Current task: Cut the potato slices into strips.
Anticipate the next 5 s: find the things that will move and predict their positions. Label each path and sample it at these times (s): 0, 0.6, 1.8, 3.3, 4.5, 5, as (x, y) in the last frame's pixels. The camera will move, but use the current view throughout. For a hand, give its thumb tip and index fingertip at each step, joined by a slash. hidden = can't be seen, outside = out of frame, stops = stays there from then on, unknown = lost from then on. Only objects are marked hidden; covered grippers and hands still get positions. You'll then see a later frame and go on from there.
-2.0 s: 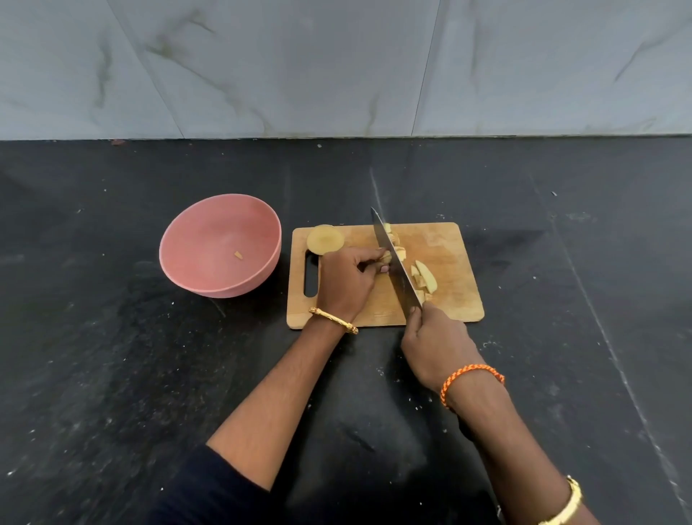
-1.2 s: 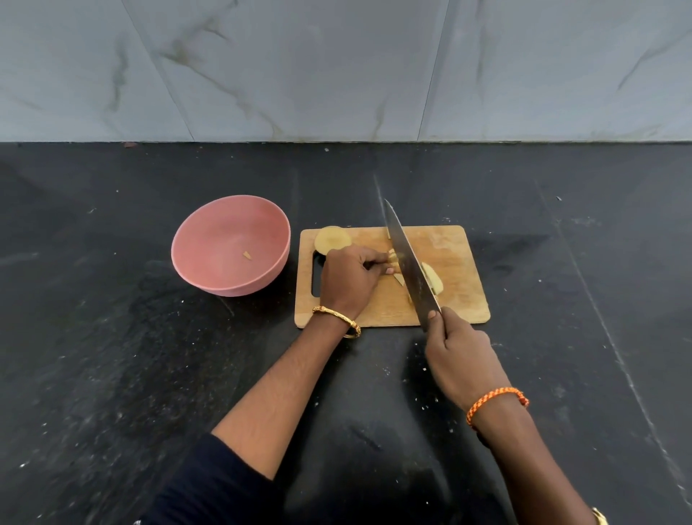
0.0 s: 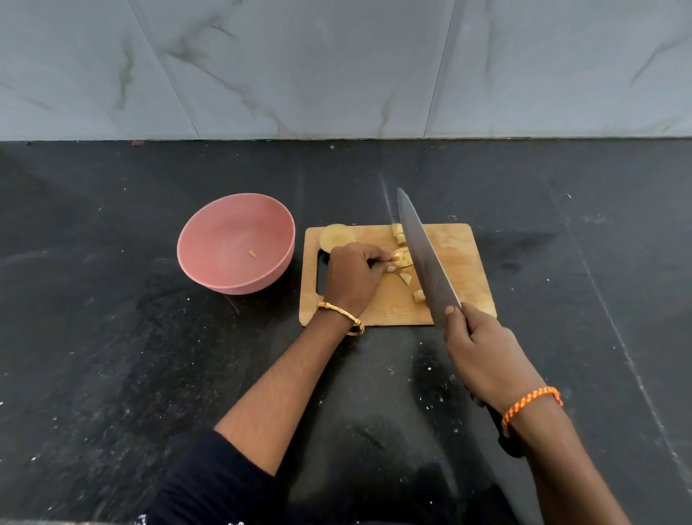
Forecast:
chef's knife with black handle: (436, 285) (410, 286) (474, 291) (453, 289) (456, 283) (448, 272)
bunch of cut potato strips and cubes: (400, 259) (395, 260) (464, 279) (455, 270) (452, 274) (460, 271)
left hand: (392, 260)/(387, 249) (384, 258)/(387, 250) (437, 251)/(434, 252) (420, 254)/(426, 238) (420, 258)/(423, 221) (423, 257)/(420, 226)
right hand: (445, 303)/(439, 334) (418, 303)/(415, 325) (487, 317)/(480, 346) (460, 313)/(464, 329) (470, 302)/(465, 329) (463, 288)/(460, 310)

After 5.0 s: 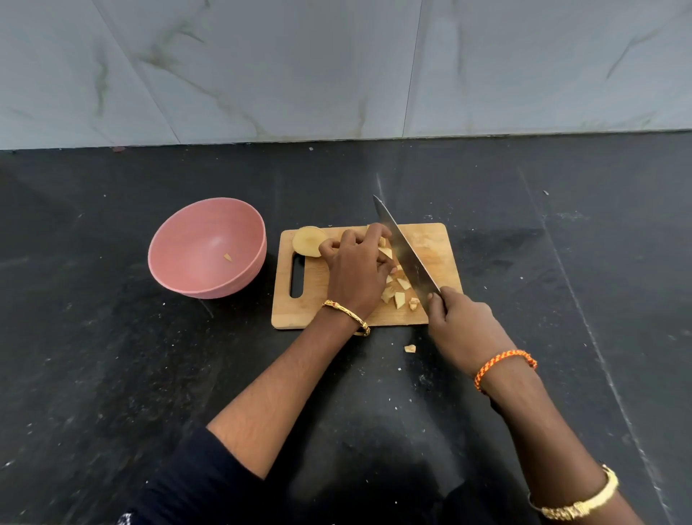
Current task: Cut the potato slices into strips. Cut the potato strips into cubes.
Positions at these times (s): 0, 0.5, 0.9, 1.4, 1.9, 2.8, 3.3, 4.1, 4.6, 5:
chef's knife with black handle: (416, 273) (429, 275) (436, 262) (464, 277) (457, 272) (438, 286) (431, 285) (434, 316) (407, 288) (398, 292)
bunch of cut potato strips and cubes: (396, 275) (396, 267) (396, 267) (396, 267) (396, 267) (396, 264) (399, 267) (379, 263) (376, 263) (366, 270)
left hand: (394, 258)/(390, 227) (400, 246)/(408, 239) (398, 243)/(394, 235) (424, 354)/(409, 346) (380, 257)/(380, 243) (403, 256)/(403, 252) (404, 239)/(396, 240) (345, 205)/(348, 186) (334, 255)/(317, 218) (316, 251)/(297, 219)
right hand: (430, 289)/(429, 310) (437, 291)/(433, 320) (442, 274)/(431, 301) (469, 289)/(459, 315) (461, 289)/(454, 318) (448, 311)/(447, 336) (442, 307)/(437, 331) (432, 344)/(435, 368) (418, 330)/(421, 329) (410, 337)/(413, 329)

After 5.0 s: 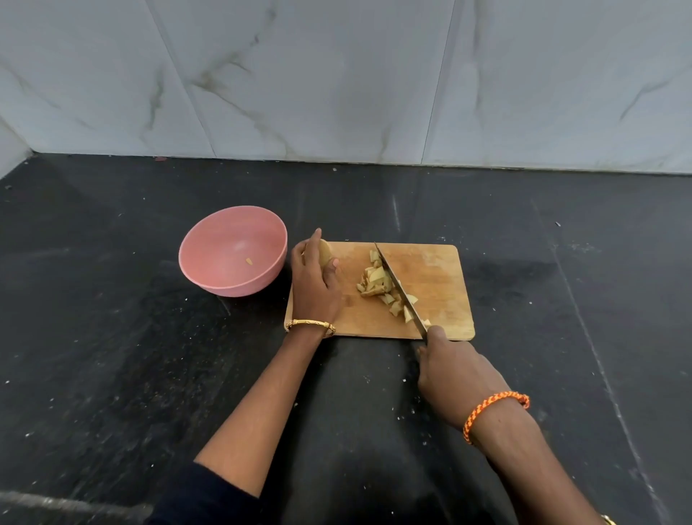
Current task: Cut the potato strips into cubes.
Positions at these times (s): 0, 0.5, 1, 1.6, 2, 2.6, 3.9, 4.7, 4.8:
chef's knife with black handle: (408, 304) (449, 330) (408, 329) (372, 307) (383, 303) (383, 309) (411, 305) (494, 313) (487, 313)
potato half: (323, 252) (309, 259) (342, 301) (328, 286) (321, 280) (330, 262) (338, 260) (422, 271) (422, 269)
bunch of cut potato strips and cubes: (378, 281) (366, 287) (367, 288) (352, 282) stops
left hand: (332, 261)/(317, 230) (303, 257)/(304, 241) (387, 328)/(355, 297) (360, 313)/(338, 278) (363, 291)/(330, 284) (348, 248)/(351, 242) (354, 269)/(345, 219) (404, 274)/(430, 251) (406, 268)/(430, 253)
right hand: (416, 347)/(421, 341) (448, 355)/(449, 381) (403, 352)/(392, 371) (366, 331)/(372, 345) (390, 340)/(398, 348) (389, 345)/(384, 347) (410, 335)/(405, 338) (474, 335)/(472, 347) (470, 338)/(468, 349)

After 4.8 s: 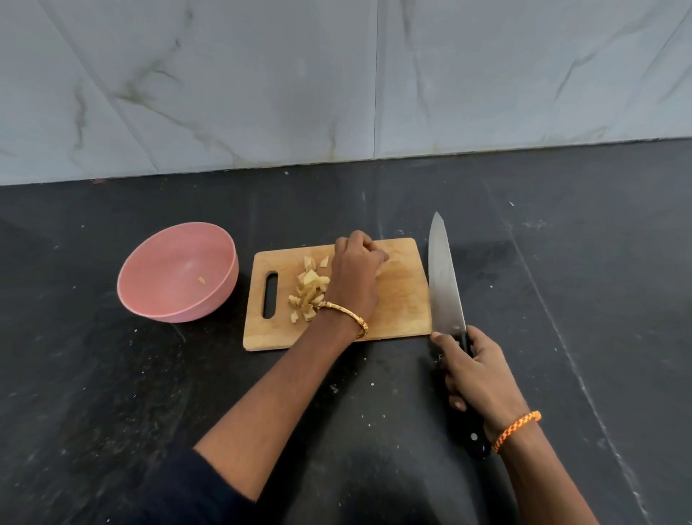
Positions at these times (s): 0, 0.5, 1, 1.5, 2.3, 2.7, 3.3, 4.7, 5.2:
chef's knife with black handle: (447, 304) (424, 303) (404, 286) (405, 283) (400, 312) (413, 285) (395, 295) (399, 318) (396, 291)
potato half: (379, 266) (382, 277) (375, 285) stops
left hand: (364, 268)/(386, 249) (391, 290)/(374, 266) (377, 301)/(375, 259) (378, 303)/(374, 262) (377, 302)/(370, 262) stops
right hand: (432, 331)/(433, 343) (429, 322)/(427, 345) (414, 297)/(410, 324) (413, 295)/(410, 318) (406, 342)/(413, 359) (420, 299)/(419, 325) (401, 319)/(406, 333) (409, 343)/(408, 367) (404, 313)/(406, 337)

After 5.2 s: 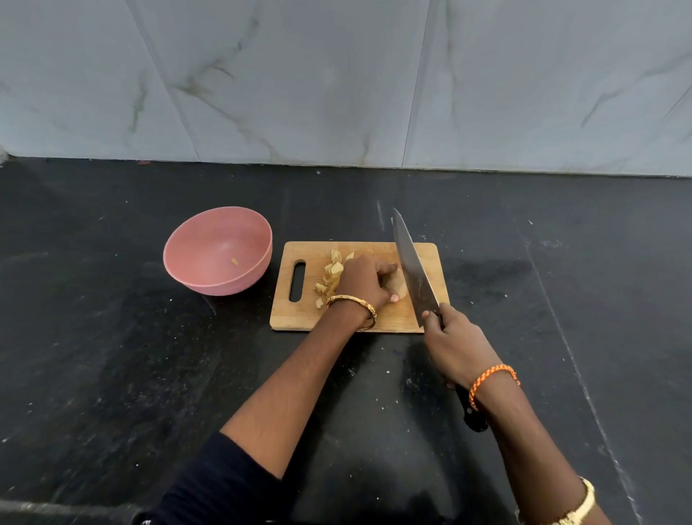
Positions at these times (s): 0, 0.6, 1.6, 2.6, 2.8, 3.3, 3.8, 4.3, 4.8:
chef's knife with black handle: (418, 287) (411, 294) (417, 290) (412, 283) (413, 312) (421, 303) (407, 287) (425, 334) (416, 299)
right hand: (424, 308)/(424, 330) (414, 320)/(418, 335) (423, 316)/(421, 334) (415, 307)/(416, 324) (418, 339)/(419, 357) (429, 333)/(425, 353) (414, 308)/(414, 325) (434, 362)/(429, 379) (426, 326)/(424, 346)

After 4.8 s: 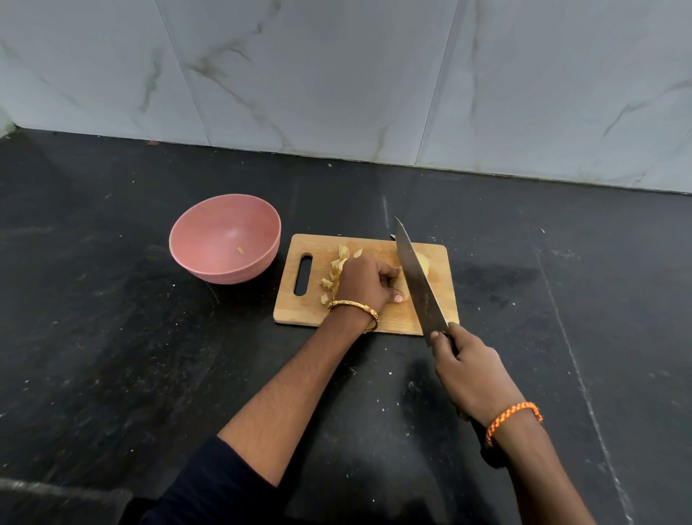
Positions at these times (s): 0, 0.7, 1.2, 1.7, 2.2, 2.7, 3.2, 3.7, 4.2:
chef's knife with black handle: (424, 301) (416, 317) (440, 322) (418, 293) (421, 327) (421, 312) (407, 287) (407, 309) (425, 334)
left hand: (403, 296)/(392, 266) (396, 294)/(391, 267) (400, 297)/(391, 270) (399, 297)/(392, 268) (391, 292)/(387, 262) (399, 298)/(388, 265) (398, 299)/(392, 265) (387, 289)/(389, 258) (402, 300)/(391, 251)
right hand: (432, 329)/(429, 349) (421, 349)/(417, 363) (452, 353)/(445, 378) (425, 320)/(419, 338) (428, 354)/(421, 370) (432, 346)/(424, 363) (414, 321)/(416, 340) (411, 339)/(412, 354) (437, 368)/(435, 390)

